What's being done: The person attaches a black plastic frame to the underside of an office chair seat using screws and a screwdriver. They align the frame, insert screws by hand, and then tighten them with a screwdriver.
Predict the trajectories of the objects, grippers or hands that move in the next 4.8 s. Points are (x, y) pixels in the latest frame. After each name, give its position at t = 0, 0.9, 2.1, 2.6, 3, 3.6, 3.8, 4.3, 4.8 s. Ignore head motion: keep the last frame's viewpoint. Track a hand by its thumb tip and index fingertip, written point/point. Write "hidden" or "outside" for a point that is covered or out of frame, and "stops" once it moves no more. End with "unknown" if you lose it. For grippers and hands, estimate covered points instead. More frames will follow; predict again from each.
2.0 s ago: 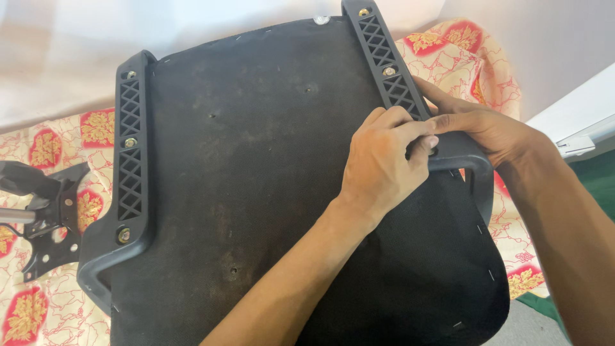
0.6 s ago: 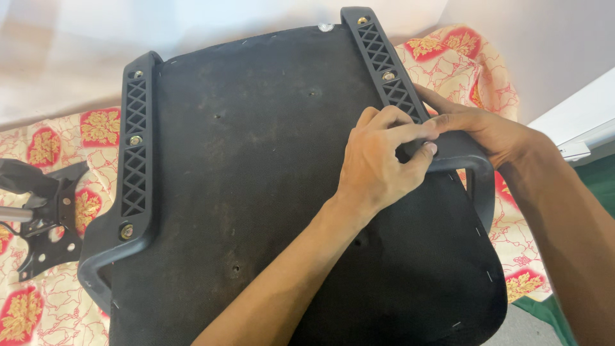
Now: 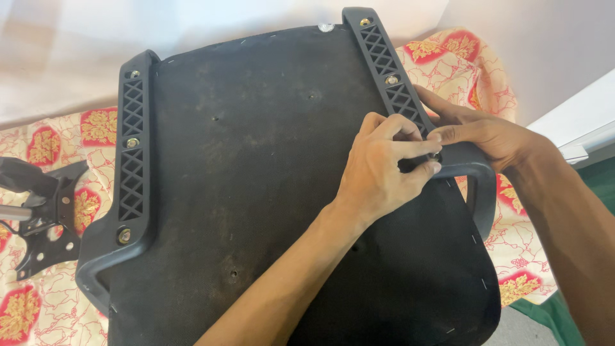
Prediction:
black office chair seat with armrests: (291, 192) (288, 194) (291, 189) (284, 195) (283, 196) (284, 191) (289, 189) (293, 169) (310, 164)
silver screw with washer: (432, 156) (429, 151) (428, 148) (421, 147) (421, 147) (421, 147) (425, 139) (461, 129) (483, 125)
left hand: (435, 167)/(440, 147) (430, 151)/(426, 141) (422, 157)/(428, 124) (252, 128)/(242, 106) (152, 150)/(80, 145) (165, 140)/(148, 143) (165, 140)/(147, 144) (139, 119)/(127, 124) (155, 114)/(138, 113)
right hand: (432, 136)/(407, 89) (431, 135)/(410, 98) (439, 130)/(411, 96) (433, 136)/(413, 91) (425, 134)/(415, 87) (424, 127)/(405, 100) (429, 129)/(416, 97) (462, 108)/(438, 61) (473, 103)/(463, 55)

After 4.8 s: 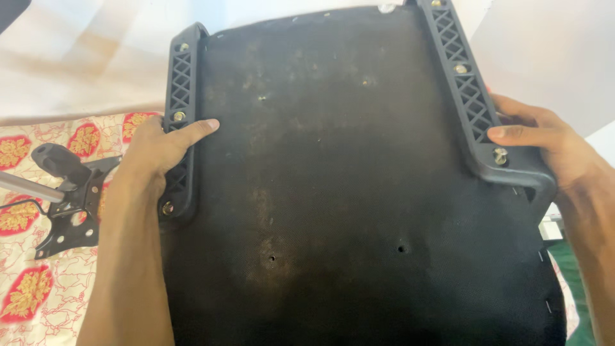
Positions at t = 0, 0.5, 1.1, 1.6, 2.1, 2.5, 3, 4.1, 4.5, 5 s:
black office chair seat with armrests: (338, 183) (338, 188) (337, 145) (342, 134) (358, 57) (368, 19) (391, 40) (438, 73) (346, 96) (349, 108)
silver screw with washer: (500, 155) (488, 159) (500, 90) (505, 37) outside outside outside outside outside (505, 30)
left hand: (212, 128)/(195, 127) (214, 139)/(202, 146) (191, 122)/(171, 137) (182, 116)/(177, 139) (188, 119)/(178, 140) (238, 136)/(252, 142) (279, 134)/(292, 141) (401, 30)/outside (352, 61)/outside (373, 94)/outside
right hand: (491, 138)/(481, 100) (480, 146)/(481, 106) (492, 72)/(466, 10) (480, 22)/outside outside outside outside (450, 44)/outside (446, 32)/outside (479, 23)/(518, 26)

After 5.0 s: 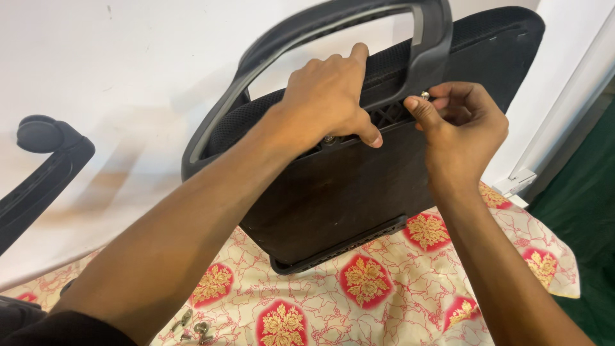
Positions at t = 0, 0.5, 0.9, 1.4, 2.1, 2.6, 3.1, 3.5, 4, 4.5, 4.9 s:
black office chair seat with armrests: (360, 161) (361, 155) (367, 154) (368, 151) (364, 151) (362, 151) (364, 151) (367, 152) (364, 153) (360, 159) (358, 161)
silver screw with washer: (425, 96) (423, 95) (427, 89) (427, 86) (426, 82) (423, 83) (424, 87) (425, 86) (424, 90) stops
left hand: (372, 148)/(352, 75) (366, 142)/(346, 80) (371, 142)/(350, 71) (373, 142)/(358, 53) (363, 135)/(360, 42) (355, 130)/(359, 53) (354, 131)/(359, 56) (358, 133)/(361, 57) (356, 136)/(358, 58) (365, 145)/(363, 58) (363, 144)/(362, 59)
right hand: (411, 97)/(430, 92) (419, 95)/(427, 96) (423, 88)/(432, 93) (426, 78)/(431, 95) (429, 89)/(438, 74) (423, 79)/(426, 86) (424, 84)/(435, 82) (443, 60)/(426, 110) (420, 101)/(442, 96) (439, 61)/(426, 111) (428, 100)/(445, 95)

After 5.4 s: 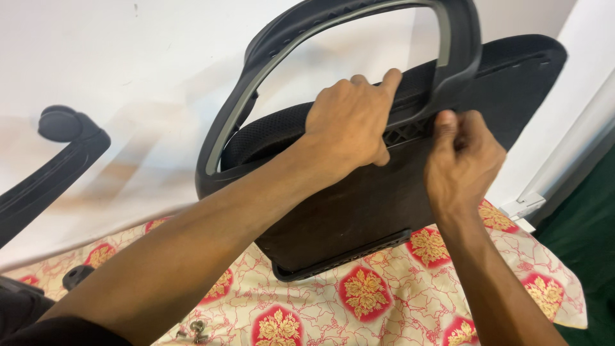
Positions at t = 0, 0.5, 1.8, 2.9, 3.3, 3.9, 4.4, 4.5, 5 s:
right hand: (441, 107)/(447, 134) (453, 105)/(442, 132) (445, 111)/(457, 124) (440, 117)/(453, 121) (459, 95)/(443, 140) (447, 107)/(454, 126) (448, 118)/(458, 125) (444, 119)/(455, 124) (445, 108)/(454, 120)

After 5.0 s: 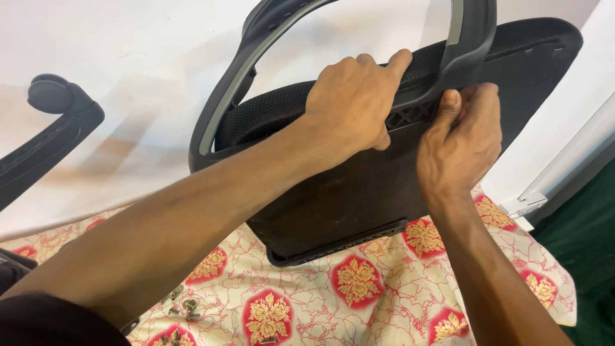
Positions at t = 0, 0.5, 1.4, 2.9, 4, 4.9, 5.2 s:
left hand: (380, 143)/(390, 66) (379, 147)/(391, 65) (379, 142)/(400, 56) (402, 131)/(398, 61) (406, 171)/(415, 155) (272, 295)/(264, 287) (265, 288)/(263, 282)
right hand: (453, 94)/(461, 107) (469, 85)/(448, 120) (447, 46)/outside (472, 33)/(483, 11) (457, 52)/(430, 56) (447, 59)/(425, 59) (443, 61)/(420, 57)

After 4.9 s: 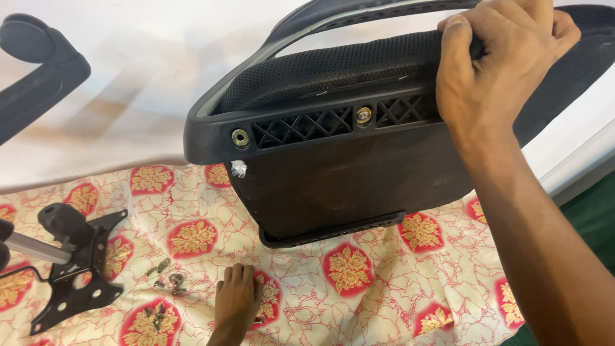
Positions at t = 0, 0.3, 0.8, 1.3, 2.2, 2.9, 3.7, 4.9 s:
black office chair seat with armrests: (370, 142) (369, 143) (362, 138) (360, 134) (367, 138) (387, 146) (400, 148) (375, 155)
black-handled screwdriver: hidden hidden hidden hidden (239, 252) (240, 271) (337, 262) (375, 264)
left hand: (258, 281)/(250, 272) (251, 274)/(250, 268) (242, 236)/(245, 216) (252, 225)/(253, 218) (218, 270)/(223, 265) (216, 312)/(216, 305) (304, 276)/(297, 284) (348, 209)/(346, 205)
right hand: (472, 46)/(448, 44) (468, 47)/(444, 41) (462, 48)/(440, 41) (454, 53)/(434, 39) (458, 45)/(441, 38) (458, 57)/(444, 54) (496, 127)/(541, 87) (393, 283)/(390, 277)

